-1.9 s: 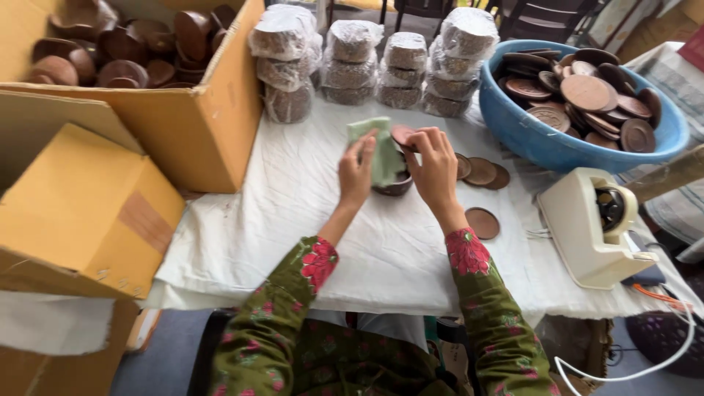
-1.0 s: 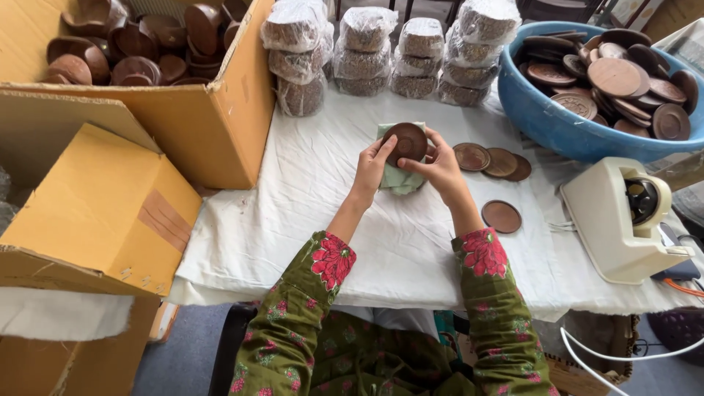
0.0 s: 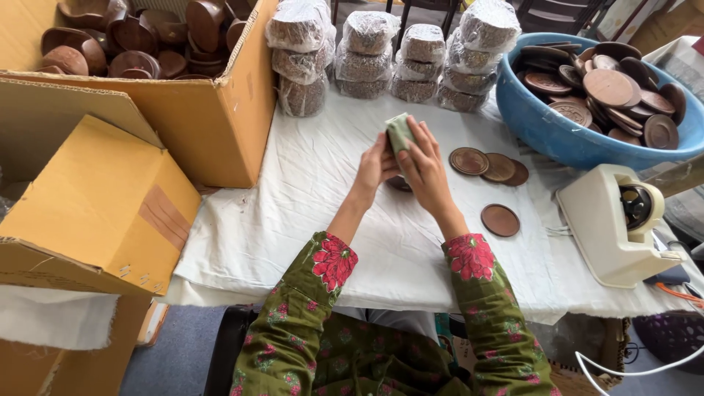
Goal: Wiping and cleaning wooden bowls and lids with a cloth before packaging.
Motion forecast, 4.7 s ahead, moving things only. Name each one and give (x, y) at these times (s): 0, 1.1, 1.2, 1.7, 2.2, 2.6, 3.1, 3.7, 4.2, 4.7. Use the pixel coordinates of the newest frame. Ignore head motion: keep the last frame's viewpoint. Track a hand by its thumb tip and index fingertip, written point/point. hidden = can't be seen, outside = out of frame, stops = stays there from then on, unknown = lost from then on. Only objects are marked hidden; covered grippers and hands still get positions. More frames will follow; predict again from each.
light green cloth: (399, 132) (442, 121) (439, 122) (427, 130) (421, 123) (431, 135) (414, 124) (442, 159) (430, 129) (447, 143)
dark brown wooden coaster: (391, 143) (431, 147) (431, 150) (417, 150) (419, 151) (412, 153) (413, 151) (418, 152) (425, 156) (418, 160)
left hand: (378, 135)/(400, 142) (422, 163)/(425, 139) (426, 168)/(427, 141) (429, 169)/(410, 132) (426, 175)/(418, 133) (419, 176)/(414, 133) (423, 174)/(411, 130) (424, 179)/(412, 129) (431, 178)/(414, 132) (425, 183)/(411, 134)
right hand: (401, 154)/(400, 135) (446, 144)/(435, 129) (449, 145)/(433, 131) (446, 139)/(419, 133) (447, 135)/(420, 130) (431, 145)/(420, 143) (429, 144)/(408, 141) (432, 145)/(422, 157) (458, 140)/(421, 135) (437, 147)/(437, 141)

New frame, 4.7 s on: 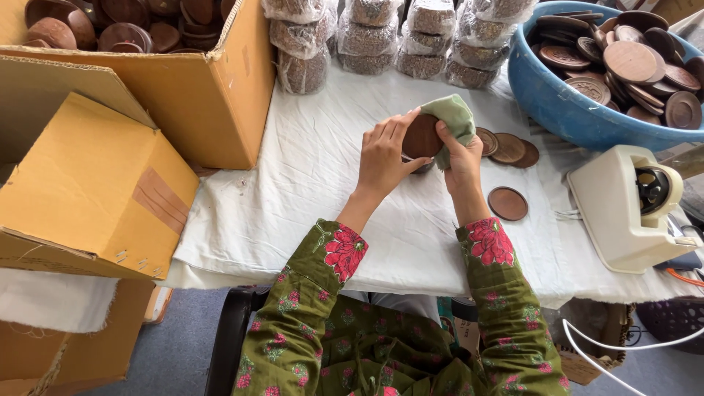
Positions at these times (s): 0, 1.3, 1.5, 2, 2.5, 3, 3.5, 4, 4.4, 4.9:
light green cloth: (453, 119) (430, 114) (423, 108) (422, 109) (440, 118) (440, 117) (446, 115) (487, 112) (531, 123) (519, 144)
dark brown wooden coaster: (422, 136) (413, 132) (414, 129) (413, 132) (412, 137) (421, 130) (426, 137) (416, 150) stops
left hand: (430, 161)/(417, 108) (425, 157)/(409, 106) (419, 152)/(412, 106) (426, 154)/(406, 105) (415, 158)/(422, 115) (427, 154)/(407, 104) (440, 166)/(421, 113) (421, 148)/(397, 115) (392, 125)/(389, 116) (393, 125)/(393, 117)
right hand: (442, 123)/(443, 117) (425, 130)/(414, 128) (433, 124)/(410, 134) (438, 123)/(411, 123) (426, 128)/(430, 118) (467, 110)/(433, 94) (453, 115)/(444, 112) (500, 111)/(490, 109) (537, 125)/(542, 118) (515, 151)/(529, 139)

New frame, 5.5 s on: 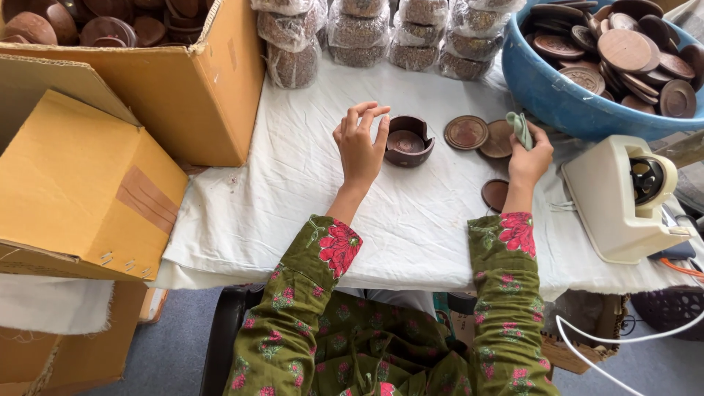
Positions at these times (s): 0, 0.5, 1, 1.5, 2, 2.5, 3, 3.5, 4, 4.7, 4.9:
light green cloth: (519, 129) (515, 127) (498, 132) (461, 128) (423, 111) (468, 87) (436, 126) (410, 113) (406, 114) (412, 121) (419, 109)
brown wooden coaster: (524, 146) (524, 146) (524, 146) (524, 146) (487, 118) (452, 92) (411, 129) (402, 127) (398, 126) (403, 124) (409, 125)
left hand: (387, 119)/(387, 110) (398, 126)/(398, 116) (399, 125)/(398, 114) (405, 126)/(403, 115) (403, 126)/(403, 112) (403, 125)/(402, 112) (427, 156)/(399, 93) (414, 152)/(405, 100) (410, 149)/(395, 96) (409, 145)/(395, 91) (415, 153)/(404, 95)
right hand: (512, 133)/(525, 121) (506, 134)/(520, 124) (485, 135)/(516, 123) (471, 138)/(468, 104) (429, 125)/(431, 98) (456, 91)/(469, 82) (424, 120)/(420, 131) (400, 123)/(417, 101) (408, 123)/(412, 87) (424, 117)/(404, 104) (432, 112)/(406, 111)

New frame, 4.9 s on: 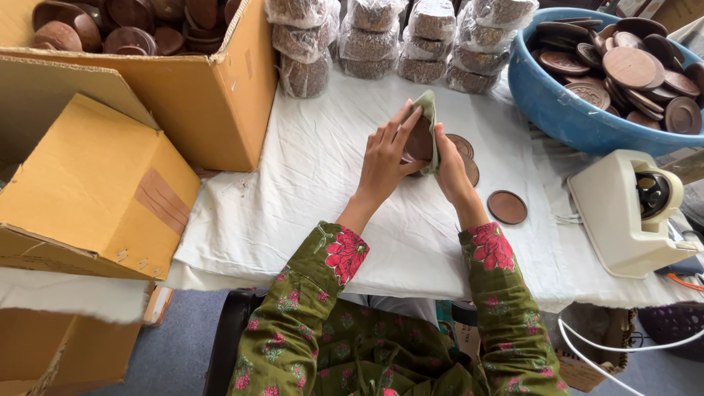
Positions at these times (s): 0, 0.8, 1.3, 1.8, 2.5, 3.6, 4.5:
light green cloth: (429, 123) (420, 118) (426, 118) (455, 127) (418, 142) (556, 122) (443, 123)
brown wooden coaster: (419, 139) (414, 138) (425, 146) (424, 140) (401, 124) (412, 152) hidden
reddish-brown wooden coaster: (507, 207) (507, 207) (507, 207) (507, 207) (507, 207) (507, 207) (435, 147)
left hand: (424, 165)/(415, 110) (426, 159)/(405, 110) (431, 168)/(426, 121) (432, 166)/(418, 115) (420, 147)/(380, 107) (482, 217)/(498, 180) (438, 169)/(433, 120)
right hand: (441, 127)/(415, 125) (424, 136)/(431, 108) (444, 132)/(424, 127) (443, 133)/(449, 130) (426, 142)/(420, 133) (570, 128)/(564, 115) (446, 132)/(433, 130)

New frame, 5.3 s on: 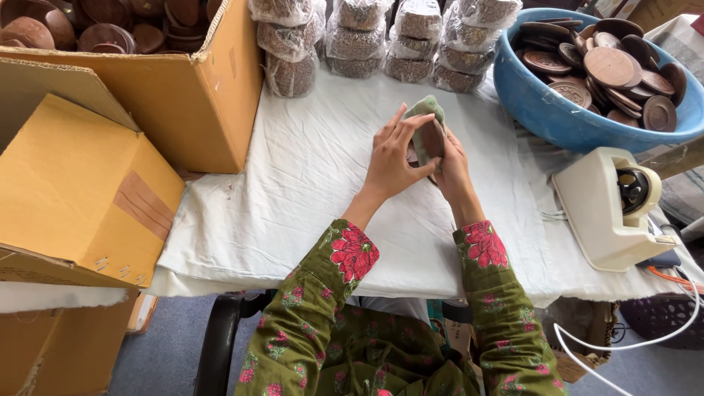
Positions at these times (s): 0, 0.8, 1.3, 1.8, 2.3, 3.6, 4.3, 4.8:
light green cloth: (426, 113) (454, 127) (410, 125) (429, 144) (454, 131) (436, 140) (439, 140) (449, 142)
reddish-brown wooden coaster: (431, 139) (427, 140) (409, 137) (419, 140) (426, 144) (418, 140) stops
left hand: (437, 161)/(428, 117) (433, 162)/(434, 120) (427, 151)/(405, 108) (432, 161)/(419, 107) (434, 168)/(422, 113) (427, 159)/(417, 114) stops
right hand: (441, 129)/(429, 118) (453, 125)/(446, 122) (430, 131)/(417, 119) (439, 127)/(418, 125) (443, 127)/(450, 117) (434, 127)/(427, 128) (433, 130)/(428, 124) (436, 131)/(440, 132)

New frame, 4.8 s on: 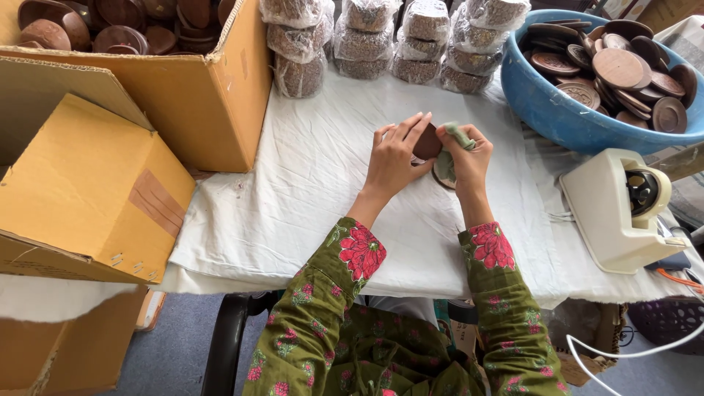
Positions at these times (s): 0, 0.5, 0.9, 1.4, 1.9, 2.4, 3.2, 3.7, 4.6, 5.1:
light green cloth: (454, 141) (451, 139) (458, 138) (462, 134) (400, 124) (394, 118) (379, 115) (379, 114) (417, 112) (444, 128)
dark-rimmed wooden coaster: (448, 146) (448, 146) (448, 146) (448, 146) (448, 146) (455, 145) (414, 143) (408, 148) (426, 138) (430, 139)
reddish-brown wooden coaster: (426, 141) (435, 141) (415, 130) (409, 152) (409, 152) (409, 152) hidden hidden hidden hidden
left hand: (434, 162)/(426, 113) (445, 164)/(428, 132) (424, 152)/(402, 111) (400, 120)/(387, 108) (385, 114)/(381, 118) (373, 111)/(371, 113) (358, 108)/(357, 111) (359, 107)/(357, 111) (407, 122)/(408, 123) (406, 124)/(410, 119)
right hand: (442, 130)/(446, 131) (463, 123)/(444, 113) (471, 121)/(466, 119) (478, 121)/(472, 116) (466, 128)/(474, 114) (449, 142)/(469, 124) (430, 134)/(438, 132) (420, 143)/(431, 140) (443, 129)/(451, 128) (445, 129)/(447, 121)

